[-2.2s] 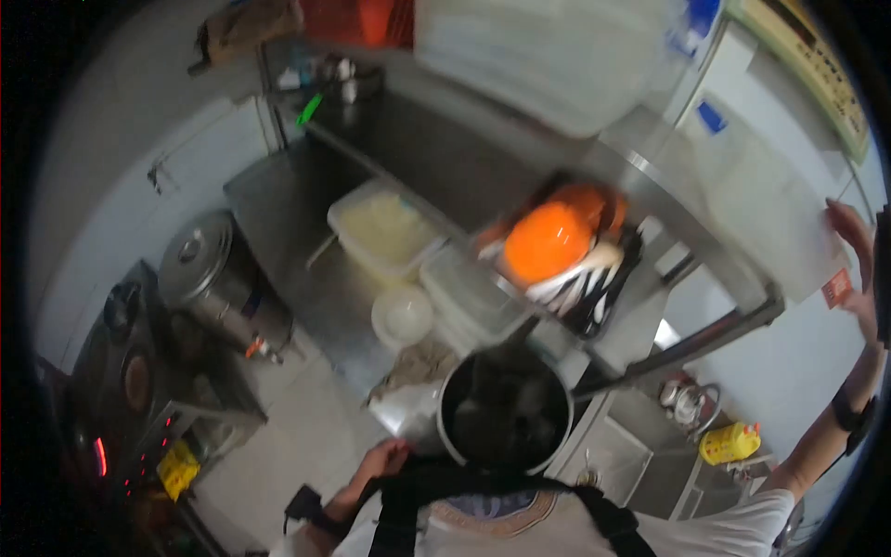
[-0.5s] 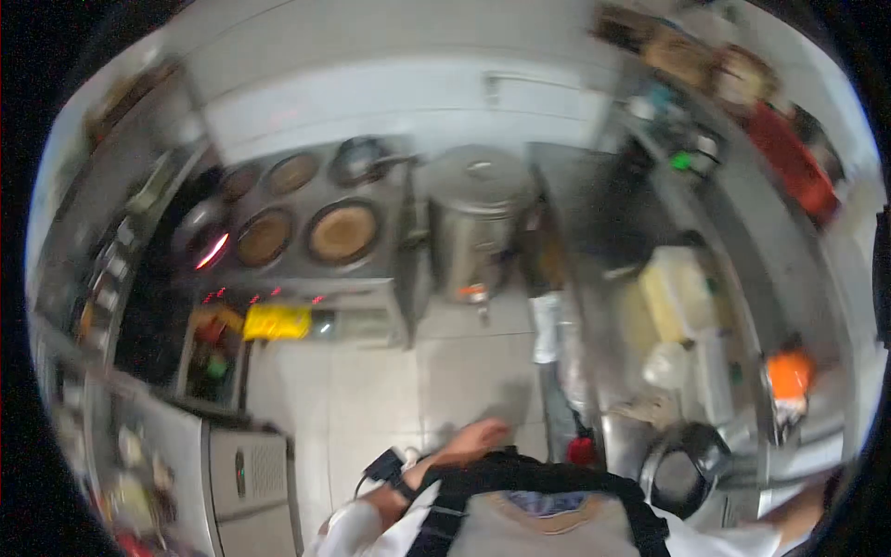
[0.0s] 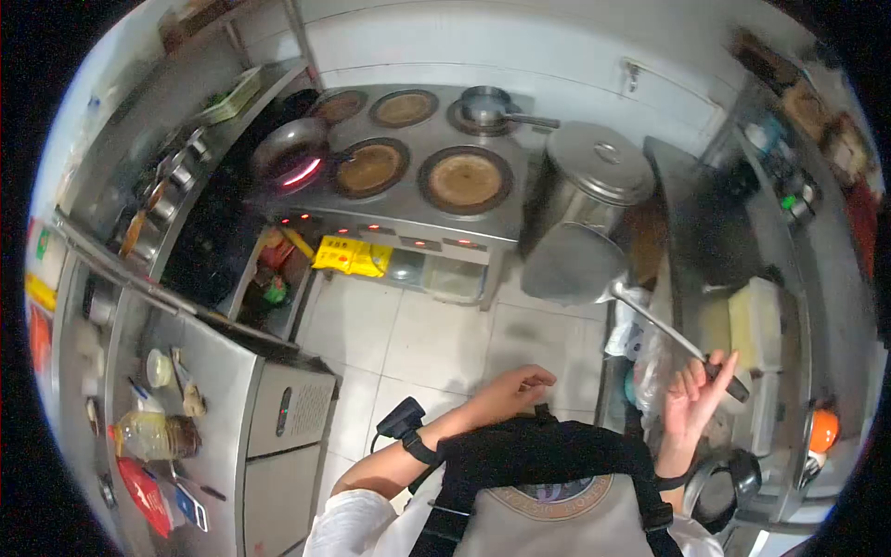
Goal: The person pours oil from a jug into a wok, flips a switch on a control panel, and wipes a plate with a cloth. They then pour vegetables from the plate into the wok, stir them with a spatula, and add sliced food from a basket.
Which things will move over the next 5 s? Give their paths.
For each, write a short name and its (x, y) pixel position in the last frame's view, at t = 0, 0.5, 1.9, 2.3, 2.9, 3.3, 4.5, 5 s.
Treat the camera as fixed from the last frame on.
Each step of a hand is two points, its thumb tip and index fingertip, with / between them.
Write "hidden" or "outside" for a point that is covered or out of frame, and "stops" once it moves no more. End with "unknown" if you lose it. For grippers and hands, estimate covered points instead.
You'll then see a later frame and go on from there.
metal spatula with black handle: (633, 304) (364, 256) (217, 300) (223, 271) (230, 248) (240, 250) (204, 548) (194, 554)
left hand: (544, 389)/(552, 380) (395, 317)/(416, 323) (255, 321)/(255, 326) (257, 280)/(258, 286) (261, 250)/(262, 255) (257, 252)/(259, 257) outside unknown
right hand: (735, 356)/(717, 360) (417, 265)/(408, 284) (309, 169)/(313, 169) (329, 169)/(329, 167) (330, 149)/(332, 149) (328, 149)/(328, 146) (222, 541)/(221, 537) outside

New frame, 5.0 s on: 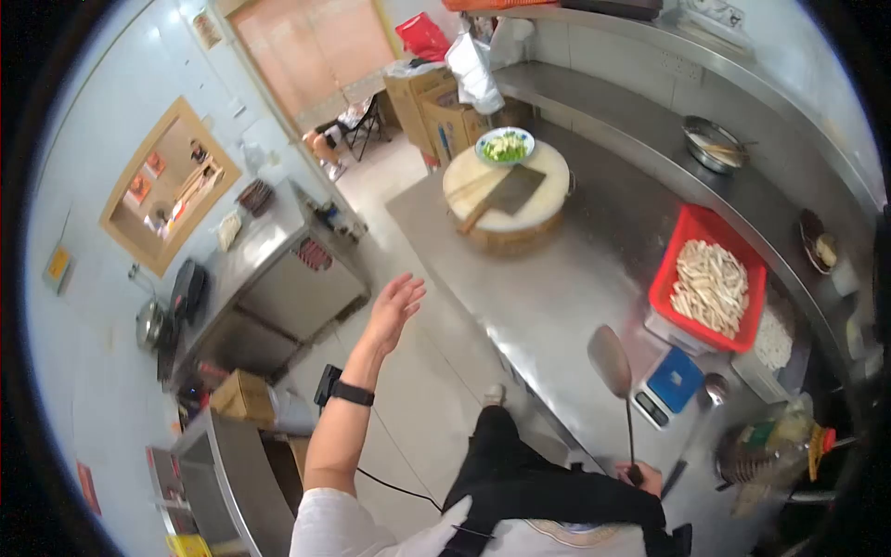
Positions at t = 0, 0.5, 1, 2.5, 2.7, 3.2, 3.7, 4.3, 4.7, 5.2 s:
metal spatula with black handle: (628, 411) (592, 372) (592, 404) hidden hidden hidden hidden hidden hidden hidden
left hand: (410, 285)/(411, 274) (496, 147)/(504, 148) (476, 167)/(483, 164) unknown
right hand: (620, 473)/(618, 469) (551, 427)/(548, 428) (526, 445)/(533, 442) unknown

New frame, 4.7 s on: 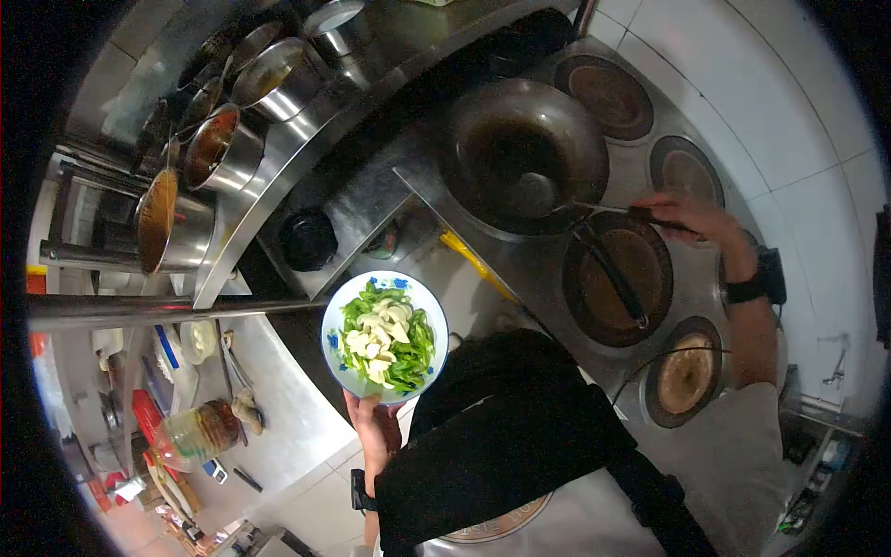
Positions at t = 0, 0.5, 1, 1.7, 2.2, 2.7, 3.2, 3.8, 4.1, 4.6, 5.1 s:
metal spatula with black handle: (585, 206) (553, 182) (562, 194) (553, 196) (698, 102) stops
white plate with blue flowers: (384, 337) (380, 332) (384, 327) (386, 321) (385, 325) (388, 315) (363, 343) stops
large plastic oil jug: (196, 433) (196, 433) (196, 433) (196, 433) (196, 433) (196, 433) (196, 433) (210, 330) (221, 326) (235, 332) (236, 334)
red jug cap: (203, 255) (203, 255) (203, 255) (203, 255) (203, 255) (203, 255) (203, 255) (196, 252) (192, 250) (207, 281) (204, 294)
chopped green peppers and garlic: (386, 338) (382, 332) (385, 332) (370, 329) (369, 332) (362, 347) (318, 391) stops
left hand: (375, 394)/(358, 366) (373, 388)/(357, 362) (368, 383)/(353, 356) (365, 376)/(352, 353) (386, 379)/(364, 362) (388, 375)/(371, 365) (350, 465)/(349, 452) (340, 514)/(338, 504) (320, 510)/(320, 500) (202, 411)/(171, 414) (194, 377)/(153, 388)
right hand: (653, 212)/(636, 205) (611, 187)/(597, 183) (620, 224)/(608, 212) (608, 224)/(601, 216) (632, 220)/(611, 206) (230, 375)/(207, 364) (107, 339)/(104, 332) (122, 349)/(116, 335) (135, 347)/(125, 344) (140, 374)/(134, 347) (135, 370)/(129, 382)

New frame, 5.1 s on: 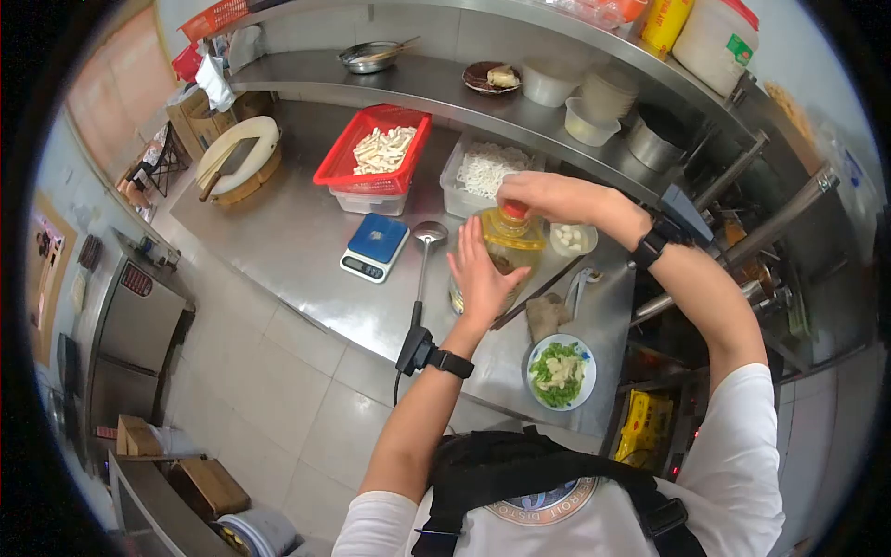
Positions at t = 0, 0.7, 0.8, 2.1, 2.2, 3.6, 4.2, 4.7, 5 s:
large plastic oil jug: (501, 258) (520, 265) (542, 269) (748, 392) (750, 392) (748, 389) (763, 393) (750, 390) (750, 392)
red jug cap: (515, 207) (573, 198) (649, 194) (772, 403) (772, 402) (768, 400) (768, 403) (770, 403) (782, 402)
left hand: (525, 271)/(475, 219) (442, 313)/(427, 308) (446, 318)/(458, 317) (735, 387)/(719, 382) (738, 385)/(722, 381) (737, 379)/(720, 374) unknown
right hand: (529, 212)/(511, 205) (576, 190)/(562, 197) (664, 182)/(632, 184) (770, 405)/(777, 401) (771, 405)/(776, 400) (767, 402)/(771, 399) (767, 405)/(770, 402) (769, 406)/(772, 403) (779, 405)/(786, 400)

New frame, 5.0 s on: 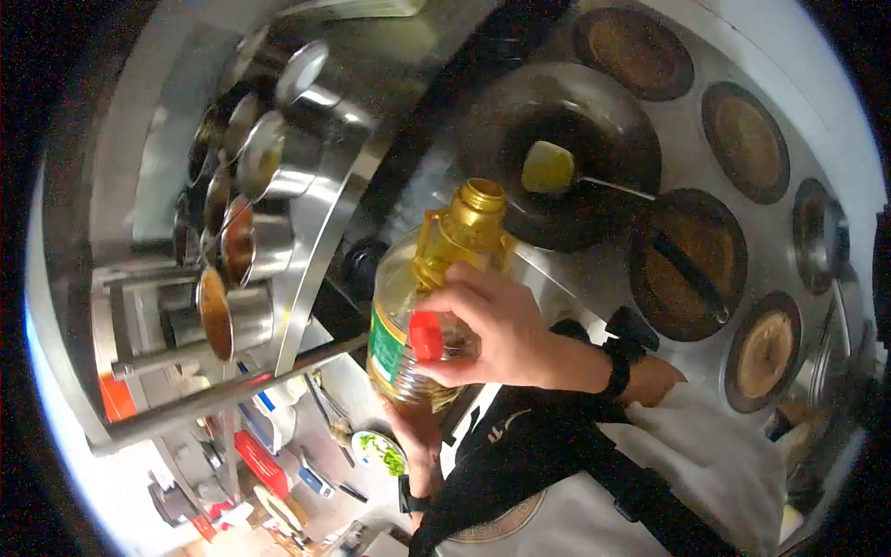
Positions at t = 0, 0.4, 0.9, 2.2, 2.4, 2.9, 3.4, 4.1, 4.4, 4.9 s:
large plastic oil jug: (432, 299) (366, 495) (439, 536) (447, 537) (442, 529) (464, 370) hidden hidden hidden hidden
red jug cap: (426, 336) outside outside outside (463, 520) hidden hidden hidden hidden hidden
left hand: (381, 402)/(394, 370) (407, 484)/(358, 450) (474, 552)/(443, 537) (479, 549)/(446, 532) (475, 530)/(452, 511) (430, 452)/(426, 447) (428, 435)/(423, 433) (423, 460)/(425, 457) (420, 476)/(419, 469) (403, 471)/(400, 463)
right hand: (423, 368)/(425, 315) outside/(332, 553) outside outside outside/(461, 550) (450, 365)/(454, 352) (437, 297)/(426, 287) (464, 399)/(457, 399) (473, 398)/(467, 397) (512, 394)/(510, 390)

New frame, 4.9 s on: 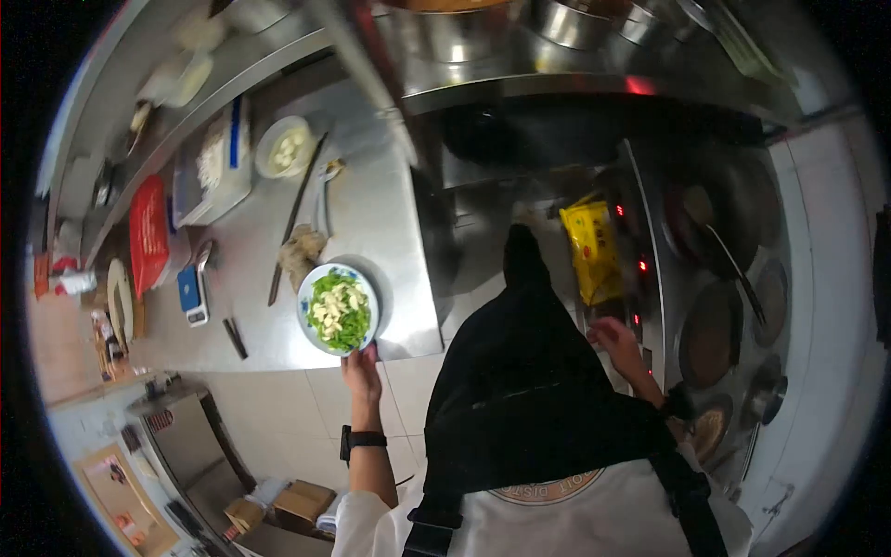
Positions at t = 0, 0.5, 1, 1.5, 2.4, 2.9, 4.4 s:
metal spatula with black handle: (725, 253) (725, 253) (747, 272) (736, 289) hidden hidden hidden
white plate with blue flowers: (338, 309) (416, 273) (651, 195) (719, 168) (743, 200) (747, 175) (688, 170)
chopped green peppers and garlic: (338, 311) (412, 277) (644, 197) (717, 170) (715, 211) (713, 232) (713, 232)
left hand: (355, 348)/(354, 336) (407, 332)/(397, 311) (632, 225)/(627, 190) (706, 168)/(728, 138) (740, 199)/(729, 170) (743, 184)/(739, 137) (676, 199)/(660, 148)
right hand: (597, 328)/(591, 325) (742, 315)/(755, 303) (765, 331)/(769, 316) (736, 362)/(742, 346) (774, 255)/(781, 236) (750, 222)/(748, 219) (753, 252)/(751, 234)

